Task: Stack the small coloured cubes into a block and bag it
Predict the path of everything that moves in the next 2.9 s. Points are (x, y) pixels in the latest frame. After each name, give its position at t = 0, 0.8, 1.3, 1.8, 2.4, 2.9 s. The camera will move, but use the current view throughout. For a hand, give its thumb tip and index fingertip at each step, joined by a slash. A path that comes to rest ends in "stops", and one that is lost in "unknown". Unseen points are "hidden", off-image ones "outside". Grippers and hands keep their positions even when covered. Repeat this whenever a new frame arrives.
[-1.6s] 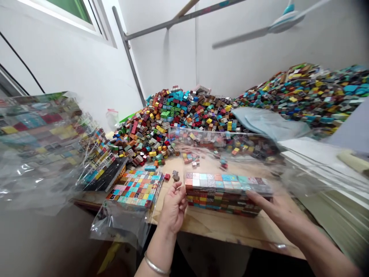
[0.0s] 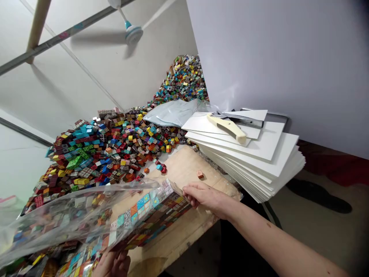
clear plastic bag: (98, 215) (98, 218) (100, 217) (110, 210) (139, 190) (143, 184)
block of stacked coloured cubes: (149, 218) (149, 215) (148, 218) (149, 217) (151, 216) (156, 214)

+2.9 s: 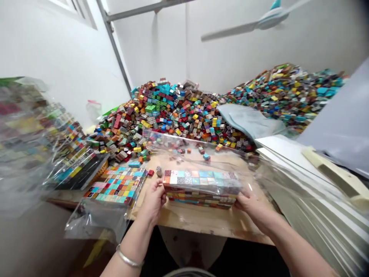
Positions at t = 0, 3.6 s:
left hand: (170, 185)/(166, 177) (161, 192)/(163, 204)
right hand: (229, 191)/(227, 196) (230, 192)/(236, 203)

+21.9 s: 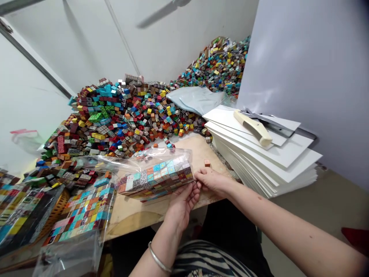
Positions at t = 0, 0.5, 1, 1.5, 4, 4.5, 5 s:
clear plastic bag: (150, 166) (150, 167) (150, 166) (152, 165) hidden (153, 162) (169, 156)
block of stacked coloured cubes: (158, 178) (159, 179) (158, 180) (159, 179) hidden (158, 183) (173, 177)

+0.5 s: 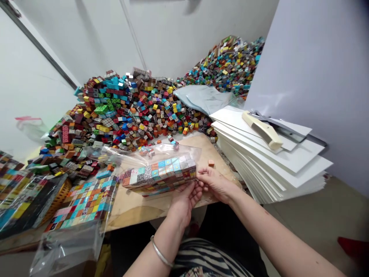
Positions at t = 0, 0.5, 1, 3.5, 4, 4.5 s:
clear plastic bag: (155, 162) (154, 161) (156, 161) hidden (158, 157) (174, 153)
block of stacked coloured cubes: (163, 175) (162, 176) (163, 175) hidden (163, 179) (177, 174)

